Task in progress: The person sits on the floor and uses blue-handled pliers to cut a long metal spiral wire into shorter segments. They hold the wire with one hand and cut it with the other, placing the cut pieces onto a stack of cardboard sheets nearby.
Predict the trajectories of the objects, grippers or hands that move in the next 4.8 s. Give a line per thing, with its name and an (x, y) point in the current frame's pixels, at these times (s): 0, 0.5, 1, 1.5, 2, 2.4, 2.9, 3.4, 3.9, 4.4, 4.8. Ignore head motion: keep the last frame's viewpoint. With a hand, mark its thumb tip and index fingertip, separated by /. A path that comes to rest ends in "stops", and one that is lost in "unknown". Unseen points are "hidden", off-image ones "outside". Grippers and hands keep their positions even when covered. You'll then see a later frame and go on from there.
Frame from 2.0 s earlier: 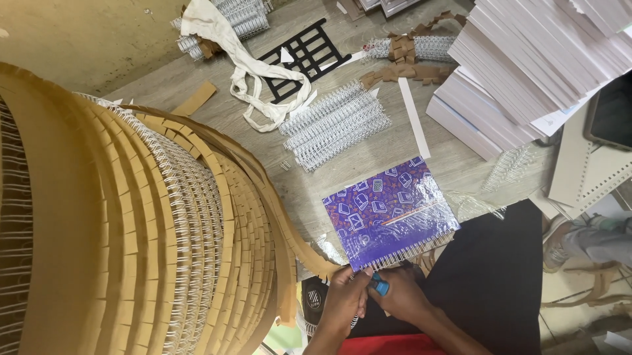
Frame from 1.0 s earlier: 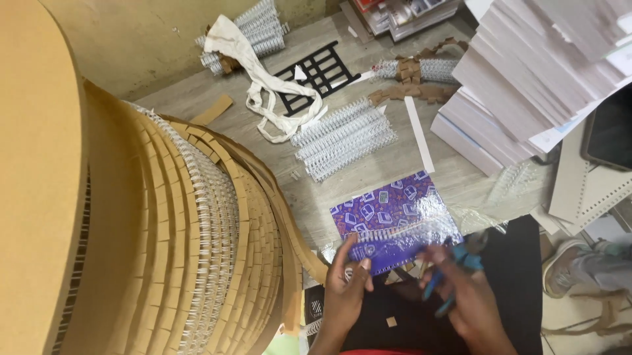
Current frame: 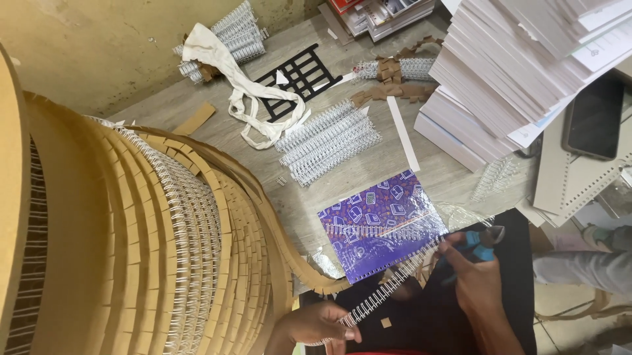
blue-handled pliers: (476, 245) (477, 248) (473, 264) (379, 294) (376, 297) (405, 288) (466, 263) (445, 267) (400, 255) (453, 260) (468, 254)
long metal spiral wire: (375, 299) (368, 277) (371, 278) (351, 310) (354, 327) (354, 321) (350, 341) (327, 269) (340, 265) (385, 293) (360, 283)
short spiral wire segment: hidden hidden hidden hidden (409, 262) (407, 262) (406, 282) (382, 245) (368, 216) stops
left hand: (352, 333)/(357, 340) (347, 294)/(353, 302) (357, 279)/(346, 306) (357, 285)/(367, 284) (370, 284)/(365, 294) (367, 283)/(359, 293) (369, 296)/(373, 289) (354, 251)/(341, 234) (359, 249)/(366, 246) (372, 320)/(367, 330) (354, 301)/(352, 288)
right hand: (443, 243)/(451, 241) (446, 244)/(453, 245) (451, 251)/(457, 258) (389, 301)/(383, 296) (363, 293)/(368, 311) (389, 289)/(394, 289) (444, 252)/(444, 258) (422, 264)/(415, 252) (378, 260)/(370, 257) (424, 262)/(426, 260) (443, 247)/(451, 246)

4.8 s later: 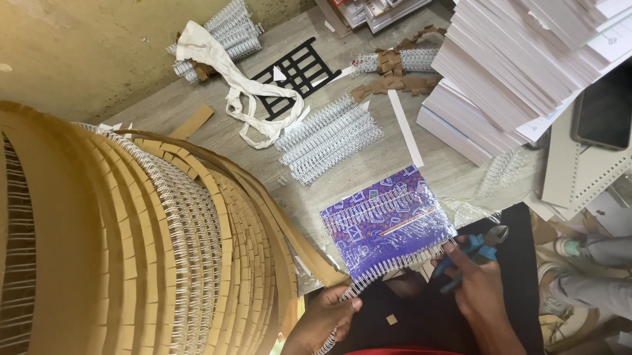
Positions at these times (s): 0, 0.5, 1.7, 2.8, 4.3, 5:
blue-handled pliers: (475, 250) (471, 269) (384, 296) (468, 254) (398, 293) (479, 247)
long metal spiral wire: (365, 282) (367, 283) (359, 323) (362, 337) (323, 306) (371, 292)
short spiral wire segment: hidden hidden (414, 259) (406, 265) (374, 219) (374, 219)
left hand: (360, 301)/(358, 287) (360, 287)/(365, 294) (373, 282)/(374, 292) (373, 284)/(364, 293) (385, 287)/(392, 292) (359, 315)/(348, 321)
right hand: (449, 244)/(458, 243) (444, 257)/(452, 264) (377, 295)/(383, 303) (448, 243)/(451, 248) (377, 302)/(384, 310) (456, 242)/(460, 241)

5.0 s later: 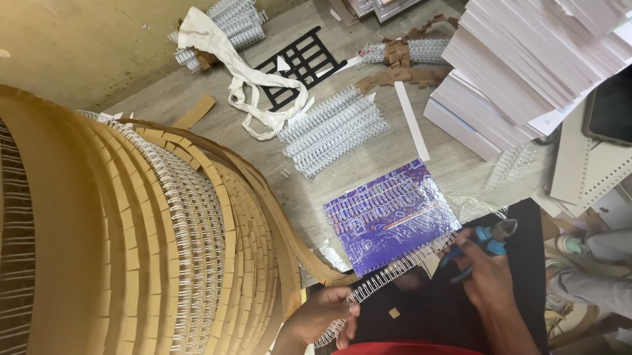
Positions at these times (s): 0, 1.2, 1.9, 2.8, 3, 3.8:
blue-handled pliers: (484, 243) (485, 243) (382, 287) (466, 247) (476, 251) (387, 278)
long metal spiral wire: (373, 286) (376, 273) (356, 304) (361, 325) (360, 338) (306, 337)
short spiral wire segment: hidden hidden (414, 254) (406, 256) (415, 268) (384, 226)
left hand: (362, 308)/(350, 314) (370, 276)/(355, 301) (364, 275)/(359, 270) (364, 263)/(362, 284) (379, 283)/(385, 282) (365, 279)/(369, 265)
right hand: (461, 236)/(465, 236) (461, 235)/(463, 235) (390, 292)/(387, 288) (447, 231)/(445, 240) (453, 237)/(455, 244) (368, 295)/(375, 304)

